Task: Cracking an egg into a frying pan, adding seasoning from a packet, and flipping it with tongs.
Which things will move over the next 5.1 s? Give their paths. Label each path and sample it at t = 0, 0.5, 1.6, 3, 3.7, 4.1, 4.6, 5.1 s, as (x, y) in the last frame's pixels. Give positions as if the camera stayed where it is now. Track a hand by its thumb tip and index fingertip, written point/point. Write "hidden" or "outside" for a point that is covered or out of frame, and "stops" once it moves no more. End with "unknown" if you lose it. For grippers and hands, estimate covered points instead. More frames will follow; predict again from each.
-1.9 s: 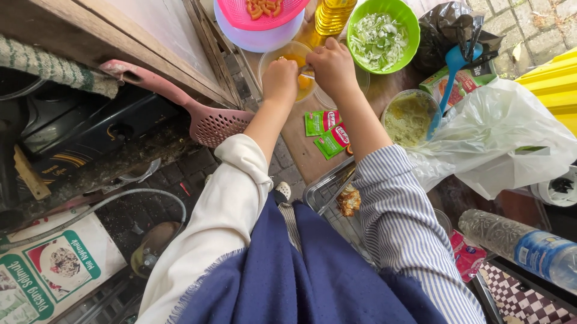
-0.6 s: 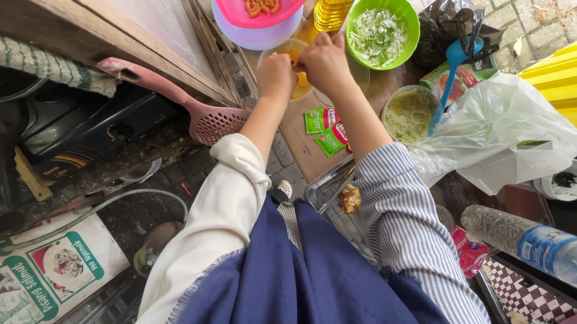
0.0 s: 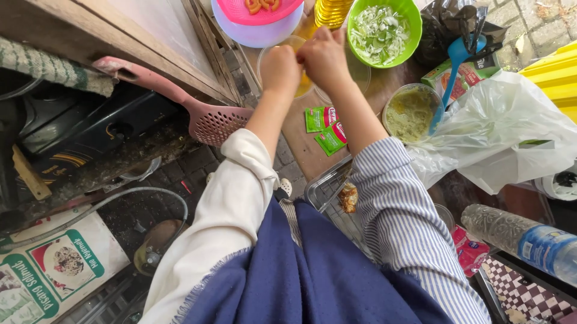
clear plastic bowl of raw eggs: (288, 66) (288, 66) (287, 65) (273, 157) stops
metal spoon: (303, 69) (303, 69) (303, 69) (313, 149) (314, 155) (315, 160) (309, 161) (311, 150)
red seasoning packet: hidden hidden (343, 104) (329, 110) stops
left hand: (295, 58)/(291, 61) (284, 59)/(284, 59) (280, 93)/(263, 85) (251, 178)/(239, 142) (251, 178)/(240, 143) stops
right hand: (306, 61)/(299, 61) (301, 63)/(298, 63) (343, 106)/(354, 89) (320, 166)/(320, 164) (322, 159)/(322, 159) (315, 172)/(315, 170) (318, 170)/(314, 172) (323, 165)/(320, 164)

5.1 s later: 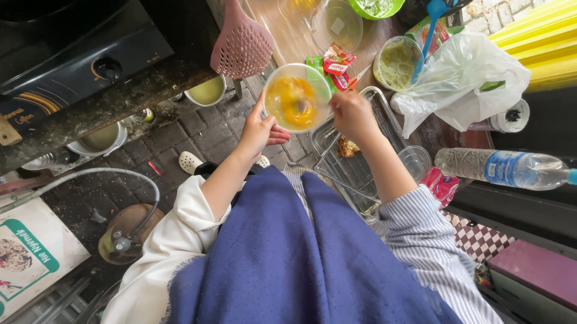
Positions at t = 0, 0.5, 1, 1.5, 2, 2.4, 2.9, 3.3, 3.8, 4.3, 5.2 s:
clear plastic bowl of raw eggs: (297, 98) (302, 99) (309, 105) (303, 100) (304, 89) (302, 95) (316, 98) (317, 94) (328, 101) (326, 97) (316, 94)
metal spoon: (314, 106) (313, 85) (335, 78) (332, 89) (319, 88) (307, 107) (325, 82) (316, 110) (331, 94) (351, 88) (328, 110)
left hand: (274, 121)/(260, 91) (279, 122)/(269, 90) (278, 126)/(273, 87) (274, 123)/(270, 81) (277, 114)/(263, 83) (277, 118)/(266, 88) (286, 119)/(281, 87) (285, 115)/(280, 84) (299, 121)/(292, 86) (292, 116)/(287, 81) (294, 110)/(285, 77)
right hand: (336, 109)/(334, 108) (336, 95)/(333, 93) (368, 81)/(363, 86) (351, 90)/(353, 93) (350, 95)/(348, 94) (326, 107)/(326, 108) (354, 93)/(347, 87) (347, 118)/(339, 114) (356, 107)/(350, 102) (382, 101)/(379, 99) (342, 113)/(340, 109)

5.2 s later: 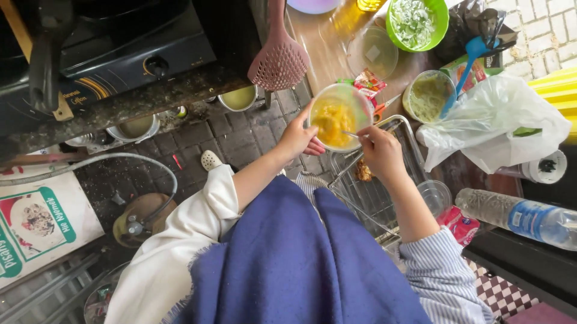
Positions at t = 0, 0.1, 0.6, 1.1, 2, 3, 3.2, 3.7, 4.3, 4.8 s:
clear plastic bowl of raw eggs: (339, 118) (342, 104) (326, 51) (329, 45) stops
metal spoon: (349, 134) (350, 117) (337, 50) stops
metal tongs: (350, 184) (350, 184) (350, 184) (365, 175) (414, 185) (369, 203) (365, 205) (385, 214) (363, 216) (390, 227)
browned fried egg: (363, 170) (363, 170) (363, 170) (363, 170) (363, 170) (383, 168) (384, 170) (403, 177) (379, 172) (384, 171)
left hand: (315, 130)/(311, 98) (318, 122)/(308, 92) (331, 73)/(308, 62) (349, 167)/(342, 161) (362, 210)/(361, 203) (309, 158)/(314, 147) (300, 156)/(305, 144) (298, 155)/(304, 144) (302, 160)/(308, 149) (310, 156)/(314, 146)
right hand: (362, 139)/(360, 135) (364, 130)/(368, 119) (391, 137)/(396, 131) (343, 200)/(323, 203) (349, 209)/(378, 203) (338, 232)/(361, 227) (338, 228)/(359, 227) (355, 237)/(368, 237) (346, 230)/(348, 225) (365, 246)/(362, 245)

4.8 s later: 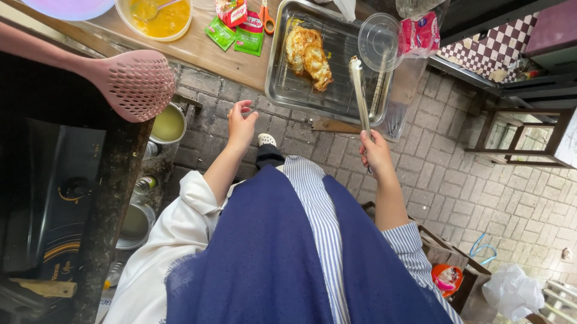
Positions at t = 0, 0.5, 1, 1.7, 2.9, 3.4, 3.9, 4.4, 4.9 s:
metal tongs: (362, 103) (347, 90) (353, 85) (27, 179) outside outside outside outside outside
left hand: (256, 115)/(249, 103) (268, 101)/(257, 88) (267, 98)/(252, 88) (177, 196)/(175, 186) outside/(11, 253) outside/(2, 250) outside/(2, 250) (5, 256)/(9, 240) (1, 267)/outside
right hand: (364, 131)/(362, 131) (359, 117)/(363, 116) (371, 118)/(368, 118) (111, 168)/(101, 142) outside outside outside outside outside

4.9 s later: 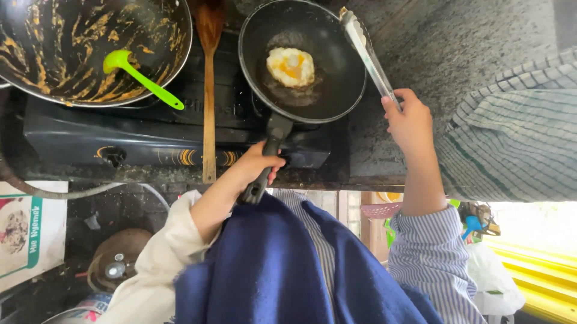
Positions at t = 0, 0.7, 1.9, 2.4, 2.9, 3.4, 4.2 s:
metal tongs: (371, 61) (359, 74) (342, 111) (351, 113) (294, 102) (298, 84) (279, 91)
small black frying pan: (303, 61) (300, 67) (311, 87) (300, 82) (296, 77) (285, 77) (274, 74)
white fried egg with yellow yolk: (290, 67) (282, 68) (291, 81) (283, 79) (281, 70) (282, 66) (268, 69)
left hand: (284, 162)/(280, 154) (275, 172)/(270, 161) (272, 194)/(270, 180) (270, 188)/(267, 175) (280, 184)/(276, 173) (279, 182)/(275, 172) (274, 178)/(270, 169)
right hand: (387, 98)/(394, 96) (380, 110)/(386, 112) (368, 122)/(374, 133) (374, 136)/(392, 127) (314, 138)/(321, 121) (315, 119)/(323, 105) (296, 124)/(308, 113)

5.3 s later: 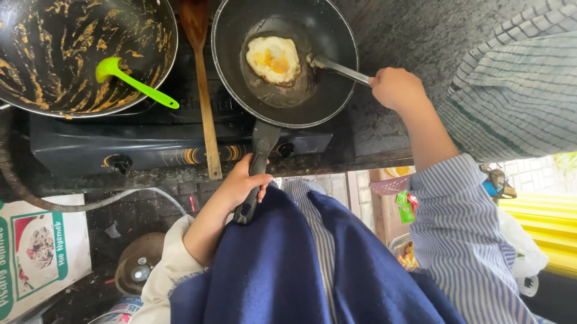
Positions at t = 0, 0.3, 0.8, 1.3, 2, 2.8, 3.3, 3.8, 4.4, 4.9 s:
metal tongs: (342, 70) (322, 78) (317, 92) (319, 88) (315, 86) (306, 82) (324, 83) (299, 82) (294, 75) (326, 73)
white fried egg with yellow yolk: (273, 59) (272, 57) (266, 55) (264, 51) (261, 54) (265, 52) (262, 54) (263, 50) (267, 42) (276, 52)
right hand: (373, 79)/(380, 84) (350, 88)/(354, 93) (347, 101)/(353, 107) (347, 95)/(357, 105) (345, 95)/(355, 105) (332, 92)/(340, 102) (353, 94)/(365, 100) (339, 109)/(337, 91) (334, 101)/(329, 91) (349, 100)/(358, 96)

